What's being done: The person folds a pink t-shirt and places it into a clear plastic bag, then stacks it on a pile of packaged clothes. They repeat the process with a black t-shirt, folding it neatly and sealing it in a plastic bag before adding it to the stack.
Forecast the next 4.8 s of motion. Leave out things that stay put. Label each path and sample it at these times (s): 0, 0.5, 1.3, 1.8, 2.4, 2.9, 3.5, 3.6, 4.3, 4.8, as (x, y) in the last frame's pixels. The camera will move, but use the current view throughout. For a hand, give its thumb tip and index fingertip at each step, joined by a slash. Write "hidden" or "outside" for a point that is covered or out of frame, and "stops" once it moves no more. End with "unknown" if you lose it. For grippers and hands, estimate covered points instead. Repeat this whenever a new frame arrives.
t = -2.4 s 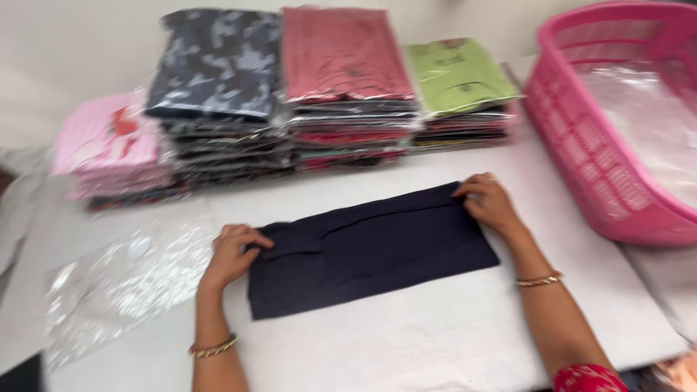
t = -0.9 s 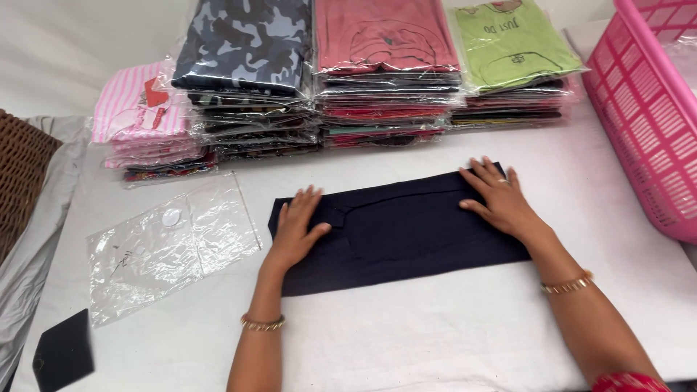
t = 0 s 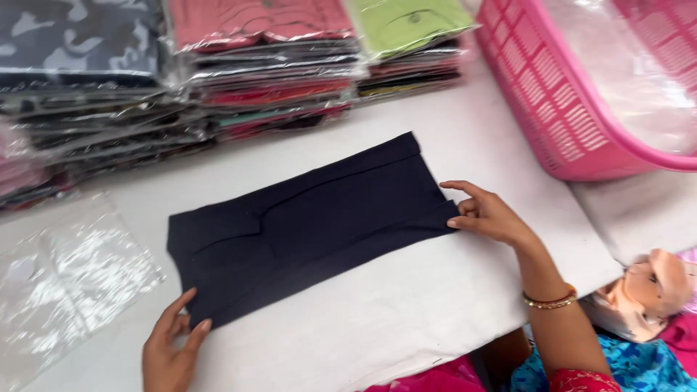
dark navy donut-print t-shirt: (310, 231) (312, 230) (313, 229) (303, 235) (304, 241) (269, 253) (261, 251) (261, 251) (269, 238) (336, 170)
left hand: (211, 325)/(191, 292) (204, 330)/(196, 305) (295, 287)/(276, 239) (456, 284)/(453, 239) (438, 292)/(418, 236) (299, 356)/(268, 306) (231, 349)/(218, 319) (231, 348)/(216, 317) (193, 296)/(184, 289) (253, 210)/(262, 189)
right hand: (449, 226)/(441, 190) (449, 216)/(448, 197) (411, 218)/(407, 179) (401, 150)/(404, 137) (396, 144)/(390, 135) (239, 185)/(229, 179) (195, 219)/(186, 205) (194, 221)/(177, 205) (329, 198)/(325, 172) (415, 172)/(420, 155)

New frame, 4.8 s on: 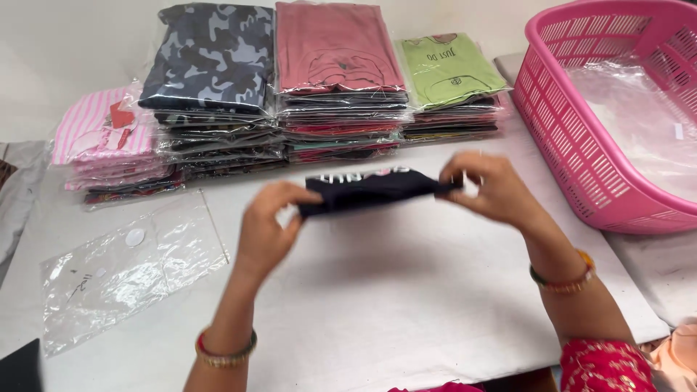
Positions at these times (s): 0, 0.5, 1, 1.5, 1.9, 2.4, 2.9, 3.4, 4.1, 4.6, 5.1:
dark navy donut-print t-shirt: (372, 189) (381, 233) (383, 235) (382, 233) (383, 236) (383, 233) (379, 236) (379, 237) (376, 235) (381, 239) (396, 229)
clear plastic bag: (133, 268) (133, 268) (133, 268) (133, 268) (133, 268) (133, 268) (108, 273) (172, 279) (170, 285) stops
left hand: (304, 214)/(313, 197) (320, 238)/(329, 229) (325, 194)/(325, 178) (325, 196)/(329, 184) (324, 199)/(327, 188) (332, 203)/(318, 195) (209, 262)/(189, 232) (259, 291)/(252, 281) (351, 264)/(322, 242) (367, 264)/(345, 230) (338, 261)/(333, 230)
right hand: (439, 197)/(444, 184) (430, 207)/(427, 200) (405, 170)/(405, 161) (399, 171)/(402, 159) (403, 175)/(399, 173) (402, 180)/(408, 170) (397, 192)/(400, 169) (399, 196)/(405, 165) (414, 239)/(410, 200) (412, 248)/(399, 213) (403, 236)/(399, 207)

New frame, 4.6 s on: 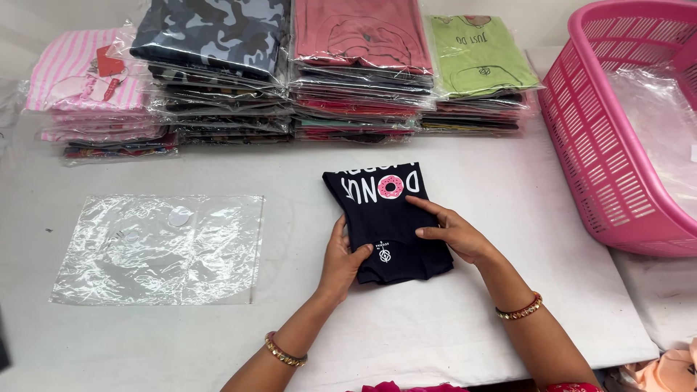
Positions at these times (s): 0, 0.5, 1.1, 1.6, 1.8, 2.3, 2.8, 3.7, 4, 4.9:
dark navy donut-print t-shirt: (389, 223) (405, 215) (400, 221) (350, 232) (358, 240) (351, 247) (357, 249) (344, 237) (348, 245) (353, 226)
clear plastic bag: (161, 249) (161, 249) (165, 255) (261, 219) (254, 213) (250, 205) (300, 192) (250, 209) (253, 211) (280, 208)
left hand: (372, 247)/(352, 211) (342, 242)/(340, 210) (216, 258)/(223, 219) (315, 243)/(323, 233) (308, 241)/(314, 221) (314, 242)/(334, 203) (319, 249)/(340, 208) (301, 244)/(304, 196) (304, 246)/(322, 204) (342, 250)/(360, 221)
right hand: (420, 236)/(409, 199) (411, 223)/(410, 193) (404, 233)/(396, 198) (382, 256)/(354, 230) (389, 269)/(354, 252) (399, 270)/(355, 253) (385, 268)/(355, 241) (380, 263)/(351, 238) (386, 268)/(351, 247) (378, 253)/(364, 226)

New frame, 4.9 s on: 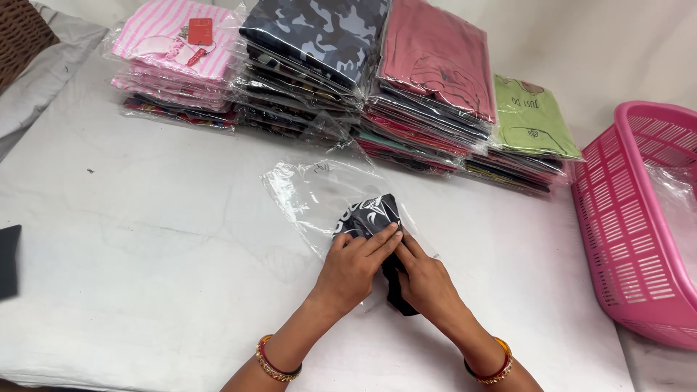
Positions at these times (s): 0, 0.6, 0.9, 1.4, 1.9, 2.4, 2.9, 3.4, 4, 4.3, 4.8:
dark navy donut-print t-shirt: (381, 240) (375, 237) (376, 240) (373, 239) (372, 245) (372, 247) (364, 249) stops
clear plastic bag: (338, 205) (352, 210) (351, 209) (342, 204) (341, 205) (343, 210) (335, 210) stops
left hand: (374, 260)/(401, 236) (404, 308)/(436, 287) (413, 322)/(441, 308) (419, 330)/(442, 323) (411, 329)/(433, 321) (410, 332)/(429, 321) (406, 327)/(426, 319) stops
right hand: (400, 271)/(392, 241) (398, 289)/(397, 264) (394, 296)/(395, 280) (357, 273)/(349, 242) (341, 276)/(335, 254) (345, 278)/(337, 247) (334, 275)/(328, 232) (330, 266)/(310, 250) (331, 240)/(306, 224) (308, 218)/(296, 208) (307, 229)/(300, 214)

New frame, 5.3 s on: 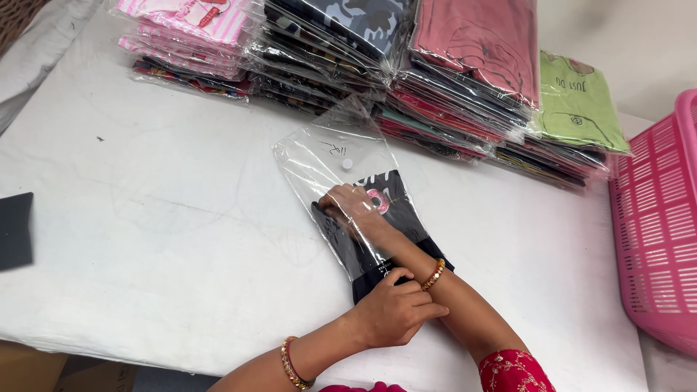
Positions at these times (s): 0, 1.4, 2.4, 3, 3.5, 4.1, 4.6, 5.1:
dark navy donut-print t-shirt: (379, 231) (378, 223) (386, 231) (393, 233) (396, 217) (385, 215) (381, 204) (384, 213)
clear plastic bag: (351, 185) (350, 185) (362, 188) (371, 187) (371, 187) (371, 189) (364, 176) (363, 189)
left hand: (424, 317)/(442, 313) (421, 306)/(442, 301) (382, 270)/(396, 258) (396, 322)/(392, 277) (436, 309)/(422, 256) (403, 244)/(409, 222) (408, 257)/(426, 227) (402, 251)/(420, 220)
right hand: (326, 213)/(322, 204) (344, 254)/(327, 228) (375, 245)/(363, 213) (445, 264)/(454, 235) (411, 298)/(421, 245) (433, 280)/(422, 259) (425, 258)/(420, 236) (425, 276)/(428, 250)

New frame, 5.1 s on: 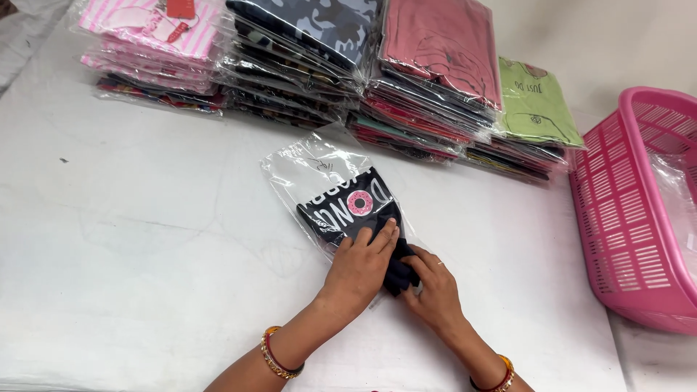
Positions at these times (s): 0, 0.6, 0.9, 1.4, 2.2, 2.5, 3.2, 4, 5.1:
dark navy donut-print t-shirt: (359, 223) (336, 210) (323, 205) (308, 208) (298, 190) (299, 200) (318, 217) (319, 217) (334, 235)
clear plastic bag: (335, 201) (316, 195) (305, 189) (298, 207) (289, 186) (297, 201) (309, 219) (307, 217) (329, 231)
left hand: (377, 260)/(394, 229) (374, 260)/(388, 230) (371, 257)/(387, 222) (354, 241)/(363, 208) (349, 248)/(367, 210) (352, 243)/(368, 209) (364, 268)/(379, 234) (363, 265)/(378, 232) (372, 272)/(389, 245)
right hand: (403, 283)/(404, 258) (362, 256)/(366, 224) (346, 254)/(344, 222) (342, 254)/(346, 222) (322, 224)/(309, 201) (325, 236)/(319, 213) (380, 292)/(365, 281) (285, 237)/(264, 221) (295, 246)/(286, 215)

